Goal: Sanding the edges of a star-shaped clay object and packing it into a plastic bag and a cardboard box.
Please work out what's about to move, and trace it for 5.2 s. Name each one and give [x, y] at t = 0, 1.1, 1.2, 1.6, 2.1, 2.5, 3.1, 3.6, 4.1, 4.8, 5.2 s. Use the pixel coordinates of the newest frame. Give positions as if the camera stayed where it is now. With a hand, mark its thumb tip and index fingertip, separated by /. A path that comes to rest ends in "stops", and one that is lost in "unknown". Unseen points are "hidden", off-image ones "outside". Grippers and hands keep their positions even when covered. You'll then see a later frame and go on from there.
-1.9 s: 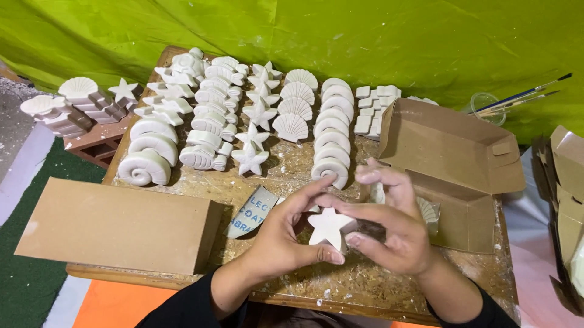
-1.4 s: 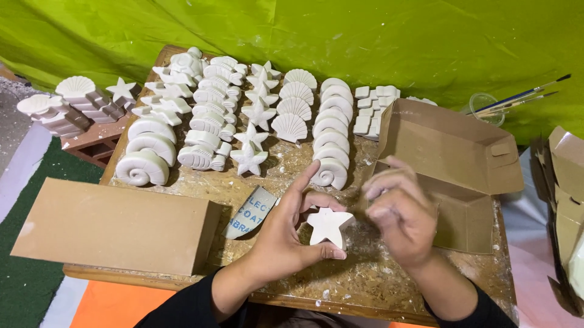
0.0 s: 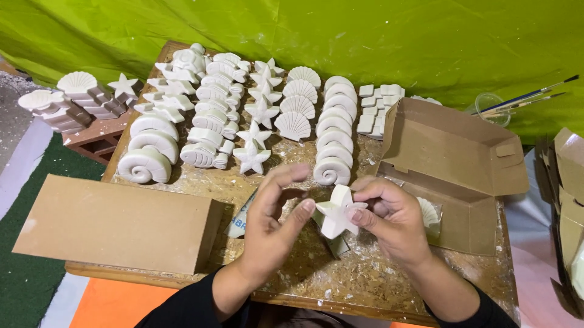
white clay star: [339, 212] [343, 227] [334, 217] [343, 233] [333, 216] [335, 210] [340, 214] [333, 210] [335, 212] [336, 212] [335, 206]
left hand: [311, 202]/[308, 172] [343, 240]/[342, 205] [338, 237]/[332, 206] [340, 258]/[339, 223] [331, 227]/[331, 210] [333, 208]/[332, 197] [332, 224]/[335, 193] [331, 224]/[316, 184] [328, 217]/[318, 203] [332, 222]/[323, 212] [328, 217]/[315, 207]
right hand: [353, 214]/[355, 198] [347, 211]/[324, 202] [344, 212]/[336, 218] [357, 260]/[353, 229] [349, 220]/[341, 196] [349, 202]/[344, 191] [343, 204]/[324, 198] [346, 220]/[349, 194] [344, 228]/[358, 203] [342, 218]/[349, 204] [327, 236]/[336, 211]

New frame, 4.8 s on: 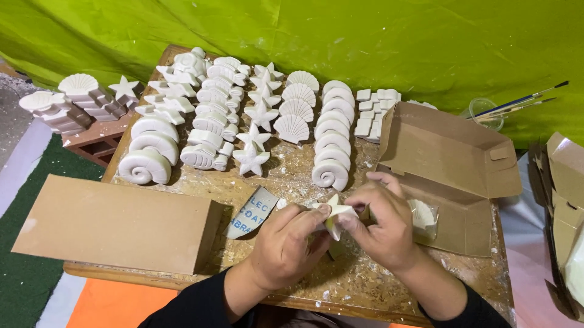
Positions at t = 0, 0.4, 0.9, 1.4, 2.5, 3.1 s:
white clay star: [334, 214] [333, 207] [325, 206] [315, 190] [339, 211] [328, 186]
left hand: [330, 224]/[322, 213] [326, 218]/[314, 209] [324, 217]/[303, 195] [308, 198]/[302, 185] [330, 214]/[328, 209] [315, 191]/[316, 195]
right hand: [340, 220]/[347, 206] [325, 237]/[334, 212] [322, 252]/[325, 218] [334, 235]/[333, 204] [375, 186]/[350, 195] [351, 204]/[352, 182]

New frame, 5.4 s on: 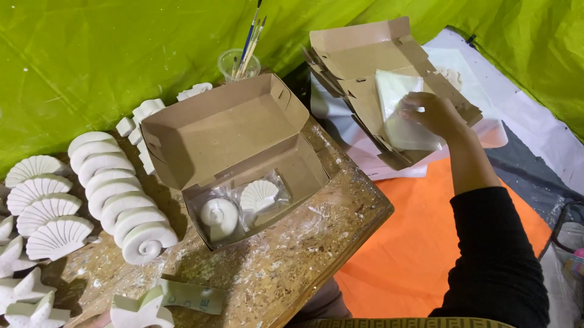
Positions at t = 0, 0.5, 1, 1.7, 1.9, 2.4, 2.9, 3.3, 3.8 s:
white clay star: hidden hidden [148, 319] outside outside outside [158, 275] [173, 327] [169, 290]
clear plastic bag: [403, 108] [407, 110] [371, 102] [136, 253] [89, 293] outside outside outside [128, 323]
right hand: [405, 110]/[404, 102] [421, 87]/[418, 87] [394, 86]/[395, 95] [142, 225]/[148, 233] [122, 250]/[135, 253] outside/[103, 314] [158, 259]/[142, 278] [122, 327]/outside [129, 302]/[136, 303]

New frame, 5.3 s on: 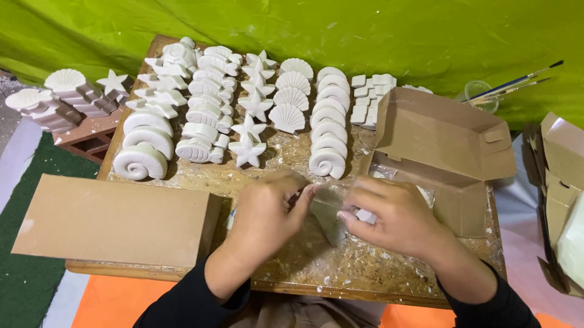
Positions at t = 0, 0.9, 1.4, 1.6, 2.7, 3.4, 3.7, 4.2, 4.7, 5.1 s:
white clay star: [366, 215] [374, 161] [362, 164] [337, 173] [364, 230] [340, 206] [357, 216] [372, 214] [372, 209] [354, 204]
clear plastic bag: [327, 210] [325, 209] [327, 209] [327, 209] [336, 233] [374, 203] [397, 210] [418, 186] [433, 164] [387, 154]
left hand: [314, 190]/[310, 194] [311, 193]/[314, 183] [312, 196]/[319, 185] [314, 197]/[316, 185] [342, 208]/[353, 187] [405, 176]/[429, 177] [435, 174]/[480, 181] [444, 154]/[465, 95] [434, 164]/[461, 107] [350, 227]/[297, 117]
right hand: [346, 212]/[343, 210] [381, 168]/[386, 141] [385, 185]/[374, 158] [345, 188]/[346, 172] [363, 230]/[346, 219] [439, 194]/[444, 184] [461, 186]/[471, 194] [448, 188]/[472, 155] [375, 184]/[394, 203] [377, 172]/[349, 174]

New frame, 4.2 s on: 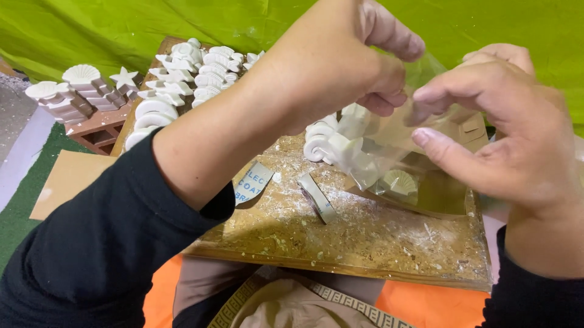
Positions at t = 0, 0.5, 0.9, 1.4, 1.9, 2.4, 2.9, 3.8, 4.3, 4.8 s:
white clay star: [351, 151] [354, 160] [342, 166] [327, 184] [321, 180] [299, 149] [277, 144] [311, 166] [308, 165] [306, 164]
clear plastic bag: [388, 128] [403, 117] [368, 120] [349, 156] [335, 154] [307, 123] [265, 94] [330, 166] [326, 206] [314, 202]
left hand: [401, 89]/[420, 51] [395, 99]/[415, 57] [335, 168]/[290, 82] [332, 204]/[331, 176] [323, 194]/[324, 168] [302, 167]/[296, 140] [287, 158]/[269, 133] [319, 183]/[315, 162] [305, 174]/[313, 167] [293, 209]/[302, 197]
right hand: [412, 131]/[427, 98] [359, 149]/[375, 165] [360, 136]/[336, 140] [386, 125]/[368, 122] [394, 138]/[398, 66] [373, 113]/[372, 84] [300, 185]/[298, 185] [331, 169]/[323, 154] [331, 196]/[317, 188] [340, 225]/[329, 216]

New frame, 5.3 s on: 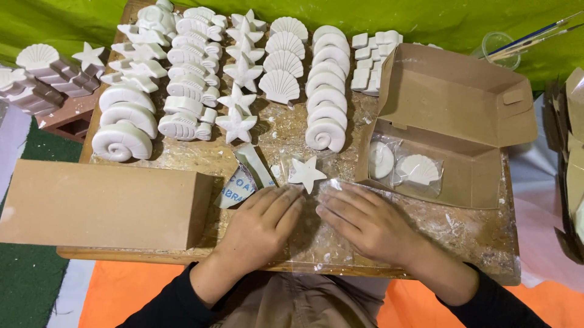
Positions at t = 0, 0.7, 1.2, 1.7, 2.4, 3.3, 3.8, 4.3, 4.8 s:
white clay star: [307, 172] [307, 172] [307, 172] [307, 172] [307, 172] [307, 172] [307, 172] [307, 172] [310, 190]
clear plastic bag: [312, 210] [313, 212] [312, 209] [309, 211] [306, 210] [307, 192] [305, 191] [305, 189] [317, 194]
left hand: [295, 210]/[302, 200] [293, 210]/[296, 202] [293, 201]/[297, 196] [296, 222]/[303, 213] [285, 224]/[295, 215] [278, 209]/[276, 195] [269, 228]/[277, 213] [282, 212]/[285, 212] [291, 187]/[288, 187]
right hand: [333, 223]/[320, 210] [330, 200]/[308, 195] [332, 211]/[320, 197] [338, 231]/[320, 224] [324, 242]/[312, 231] [334, 211]/[339, 192] [322, 239]/[322, 202] [330, 222]/[328, 211] [339, 188]/[333, 188]

